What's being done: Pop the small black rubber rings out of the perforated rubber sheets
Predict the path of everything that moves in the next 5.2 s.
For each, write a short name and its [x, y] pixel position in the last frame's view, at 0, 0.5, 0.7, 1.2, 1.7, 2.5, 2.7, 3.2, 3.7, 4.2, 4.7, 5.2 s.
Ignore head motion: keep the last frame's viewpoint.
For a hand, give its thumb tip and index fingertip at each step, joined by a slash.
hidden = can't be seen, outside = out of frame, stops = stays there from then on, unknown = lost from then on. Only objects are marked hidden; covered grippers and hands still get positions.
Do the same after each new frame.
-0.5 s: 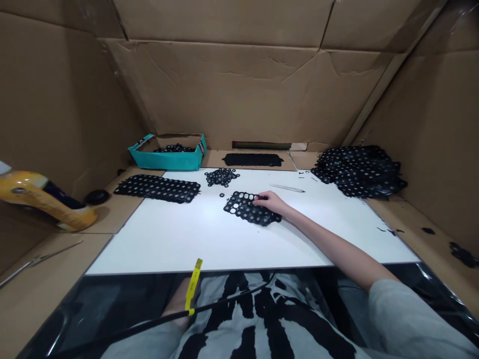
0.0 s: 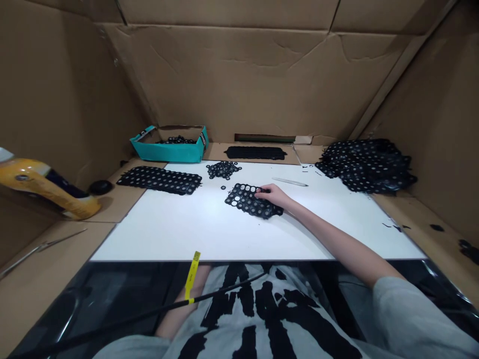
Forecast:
right hand: [255, 196]/[257, 198] [255, 195]/[257, 198] [255, 194]/[258, 197] [256, 193]/[253, 192] [258, 191]/[255, 191] [255, 193]/[260, 190] [255, 194]/[259, 189] [255, 194]/[253, 189] [254, 195]/[254, 192] [255, 196]/[258, 193] [255, 196]/[255, 192] [253, 199]/[255, 196]

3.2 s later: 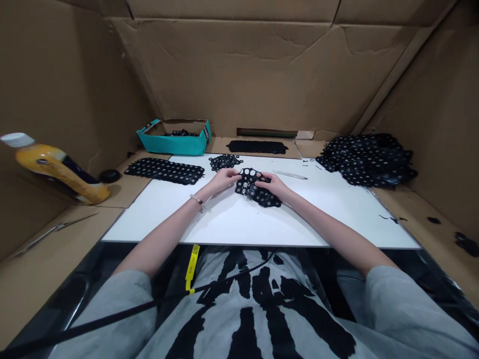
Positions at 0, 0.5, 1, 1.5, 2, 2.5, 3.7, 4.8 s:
left hand: [243, 178]/[238, 180] [242, 180]/[238, 179] [210, 163]/[213, 160] [246, 184]/[247, 181] [242, 178]/[242, 179] [246, 183]/[244, 183] [240, 175]/[240, 179] [249, 182]/[250, 183]

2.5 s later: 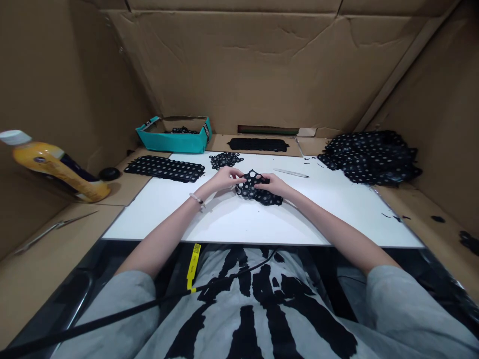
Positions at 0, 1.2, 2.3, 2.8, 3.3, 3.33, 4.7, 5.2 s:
left hand: [247, 181]/[244, 181] [241, 173]/[240, 177] [250, 180]/[250, 181] [247, 177]/[247, 179] [210, 162]/[211, 160] [211, 162]/[212, 160] [220, 156]/[224, 160] [221, 164]/[223, 160]

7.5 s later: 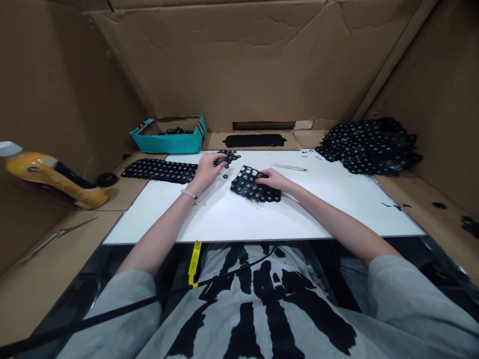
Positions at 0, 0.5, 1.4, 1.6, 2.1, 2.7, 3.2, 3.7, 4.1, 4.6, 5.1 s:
left hand: [226, 163]/[228, 159] [247, 179]/[248, 173] [215, 153]/[217, 156] [210, 159]/[212, 161] [248, 180]/[249, 175] [243, 172]/[245, 173] [209, 158]/[210, 160] [248, 179]/[247, 175] [249, 178]/[250, 180] [207, 159]/[209, 157] [248, 179]/[247, 175]

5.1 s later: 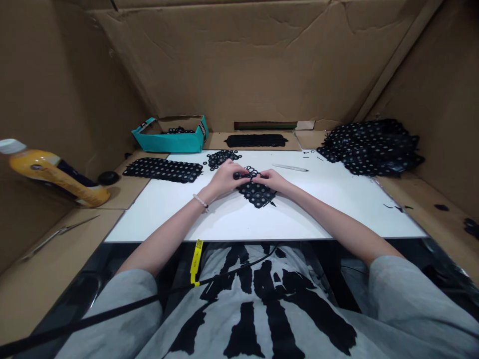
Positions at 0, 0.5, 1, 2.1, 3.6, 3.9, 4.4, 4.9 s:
black perforated rubber sheet: [254, 187] [248, 184] [248, 185] [248, 185] [248, 185] [251, 186] [252, 184] [248, 181]
left hand: [249, 179]/[248, 175] [231, 161]/[234, 164] [205, 162]/[207, 162] [201, 159]/[203, 159] [210, 154]/[209, 149] [250, 179]/[248, 174] [252, 179]/[252, 177] [239, 165]/[240, 168]

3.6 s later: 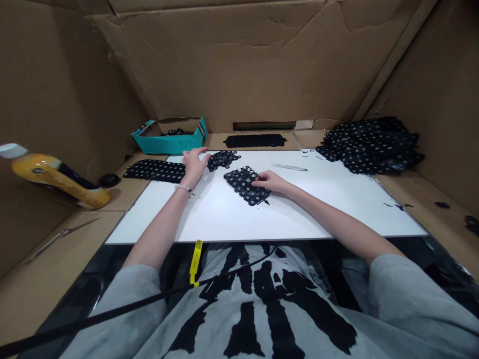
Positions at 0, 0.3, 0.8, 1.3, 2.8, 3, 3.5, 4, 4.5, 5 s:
left hand: [209, 154]/[209, 150] [249, 179]/[248, 174] [252, 179]/[251, 177] [238, 165]/[240, 169] [216, 154]/[219, 157] [210, 158]/[210, 157] [252, 182]/[249, 177] [237, 162]/[236, 167] [215, 158]/[215, 152] [249, 188]/[245, 186]
right hand: [251, 185]/[259, 186] [252, 184]/[256, 186] [253, 183]/[250, 180] [253, 181]/[259, 183] [249, 180]/[257, 185] [250, 180]/[258, 185] [251, 179]/[255, 182] [248, 181]/[254, 182] [251, 182]/[258, 178] [252, 184]/[253, 179]

